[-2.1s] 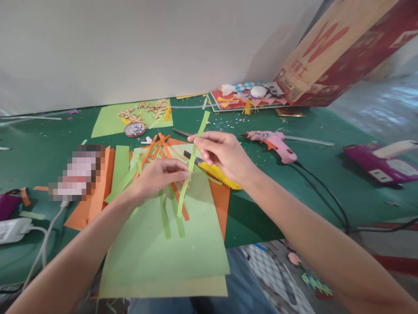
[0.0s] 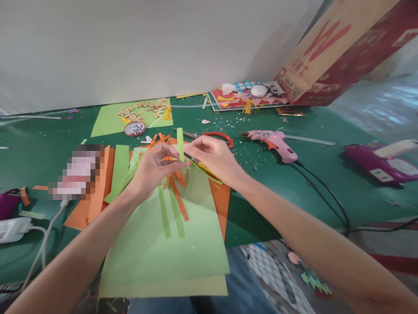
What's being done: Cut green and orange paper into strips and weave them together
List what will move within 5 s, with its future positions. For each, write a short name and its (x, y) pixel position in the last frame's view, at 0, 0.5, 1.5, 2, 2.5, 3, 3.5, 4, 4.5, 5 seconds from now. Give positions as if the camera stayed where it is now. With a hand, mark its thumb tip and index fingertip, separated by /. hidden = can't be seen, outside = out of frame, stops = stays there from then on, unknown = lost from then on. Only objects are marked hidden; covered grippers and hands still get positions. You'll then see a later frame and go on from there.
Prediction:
green paper strip: (181, 146) (187, 146) (189, 144) (192, 143) (188, 143) (184, 142) (185, 143) (182, 142) (183, 143) (185, 146)
right hand: (183, 149)/(189, 152) (180, 158)/(190, 159) (179, 157)/(192, 163) (180, 159)/(192, 162) (183, 154)/(191, 166) (182, 157)/(191, 166) (182, 159)/(190, 166) (181, 160)/(190, 166) (182, 159)/(191, 166) (177, 163)/(189, 166)

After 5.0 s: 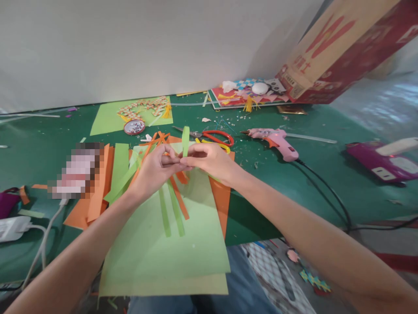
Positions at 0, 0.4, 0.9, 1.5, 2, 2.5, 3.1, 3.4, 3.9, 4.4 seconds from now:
green paper strip: (185, 144) (189, 142) (191, 143) (192, 145) (190, 143) (190, 143) (191, 145) (191, 149) (188, 157) (185, 163)
left hand: (193, 163)/(173, 159) (191, 163)/(173, 161) (193, 164)/(175, 162) (195, 165)/(178, 163) (195, 166)/(176, 163) (192, 168)/(176, 165) (194, 164)/(187, 172) (196, 166)/(187, 175) (195, 164)/(190, 175) (193, 162)/(190, 174)
right hand: (177, 161)/(189, 164) (177, 161)/(192, 164) (176, 164)/(193, 165) (177, 162)/(193, 164) (179, 160)/(194, 164) (180, 157)/(193, 163) (181, 157)/(192, 161) (183, 151)/(193, 157) (183, 149)/(192, 155) (181, 152)/(194, 159)

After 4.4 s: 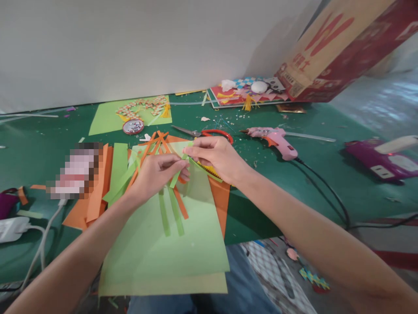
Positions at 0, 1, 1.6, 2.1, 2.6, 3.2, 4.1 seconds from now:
green paper strip: (183, 162) (182, 161) (186, 148) (193, 140) (195, 139) (192, 171) (194, 178)
left hand: (191, 162)/(188, 173) (188, 162)/(189, 174) (186, 159)/(187, 170) (187, 158)/(187, 169) (186, 157)/(186, 167) (163, 148)/(160, 138) (161, 162)/(171, 149)
right hand: (179, 151)/(192, 158) (185, 142)/(189, 149) (187, 137)/(192, 140) (195, 130)/(205, 142) (196, 126)/(206, 140) (185, 152)/(198, 162) (187, 162)/(197, 165)

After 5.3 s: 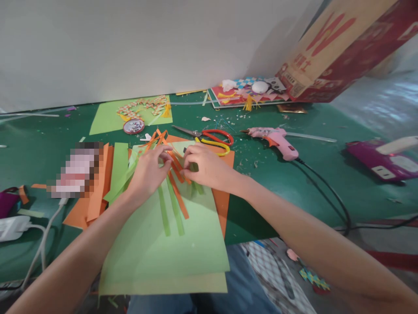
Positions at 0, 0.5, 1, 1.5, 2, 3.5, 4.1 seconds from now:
green paper strip: (197, 185) (197, 185) (197, 185) (195, 180) (196, 175) (175, 137) (186, 168)
orange paper strip: (175, 161) (179, 161) (164, 155) (162, 166) (161, 185) stops
left hand: (167, 161)/(174, 151) (170, 153)/(173, 146) (166, 149)/(169, 148) (161, 155)/(166, 151) (182, 154)/(183, 158) (152, 131)/(143, 133) (154, 147)/(158, 147)
right hand: (182, 171)/(189, 174) (179, 164)/(188, 169) (189, 151)/(189, 156) (188, 158)/(190, 162) (183, 155)/(188, 162) (192, 152)/(189, 133) (199, 151)/(187, 141)

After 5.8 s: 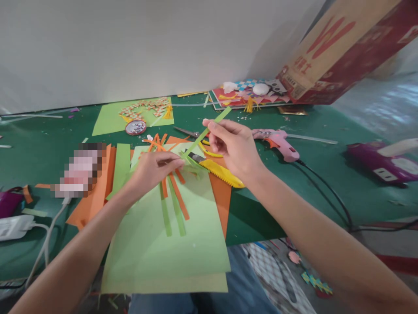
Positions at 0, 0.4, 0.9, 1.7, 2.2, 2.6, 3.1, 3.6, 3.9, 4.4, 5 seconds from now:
green paper strip: (201, 137) (196, 134) (181, 133) (181, 140) (180, 140) (180, 141) (182, 144) (186, 141) (189, 140) stops
left hand: (185, 161)/(182, 168) (182, 159)/(181, 164) (181, 158)/(179, 159) (184, 160)/(186, 158) (184, 163)/(184, 157) (186, 166)/(183, 157) (189, 168)/(179, 136) (185, 161)/(185, 144) stops
right hand: (207, 123)/(206, 131) (223, 105)/(204, 117) (199, 130)/(187, 139) (184, 155)/(174, 146) (184, 156)/(171, 147) (183, 158)/(172, 148) (178, 160)/(186, 162) (180, 159)/(191, 161) (182, 157)/(192, 160) (181, 160)/(190, 160) (179, 159)/(190, 162)

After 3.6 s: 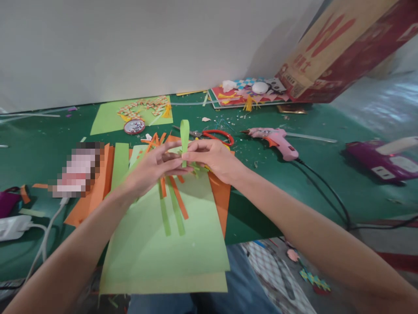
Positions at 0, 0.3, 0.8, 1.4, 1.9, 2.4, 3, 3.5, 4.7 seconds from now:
green paper strip: (185, 140) (187, 139) (188, 139) (189, 140) (192, 139) (195, 132) (202, 128) (204, 132) (193, 144)
left hand: (184, 160)/(183, 143) (185, 160)/(185, 147) (186, 161)/(185, 147) (190, 162)/(185, 146) (188, 162)/(187, 147) (182, 148)/(188, 142) (189, 151)/(190, 162) (190, 154)/(189, 168) (190, 144)/(189, 164)
right hand: (178, 158)/(189, 160) (180, 156)/(190, 159) (179, 159)/(188, 159) (177, 158)/(189, 161) (177, 160)/(191, 162) (180, 154)/(192, 158) (183, 146)/(196, 152) (189, 140)/(199, 148) (181, 152)/(192, 156)

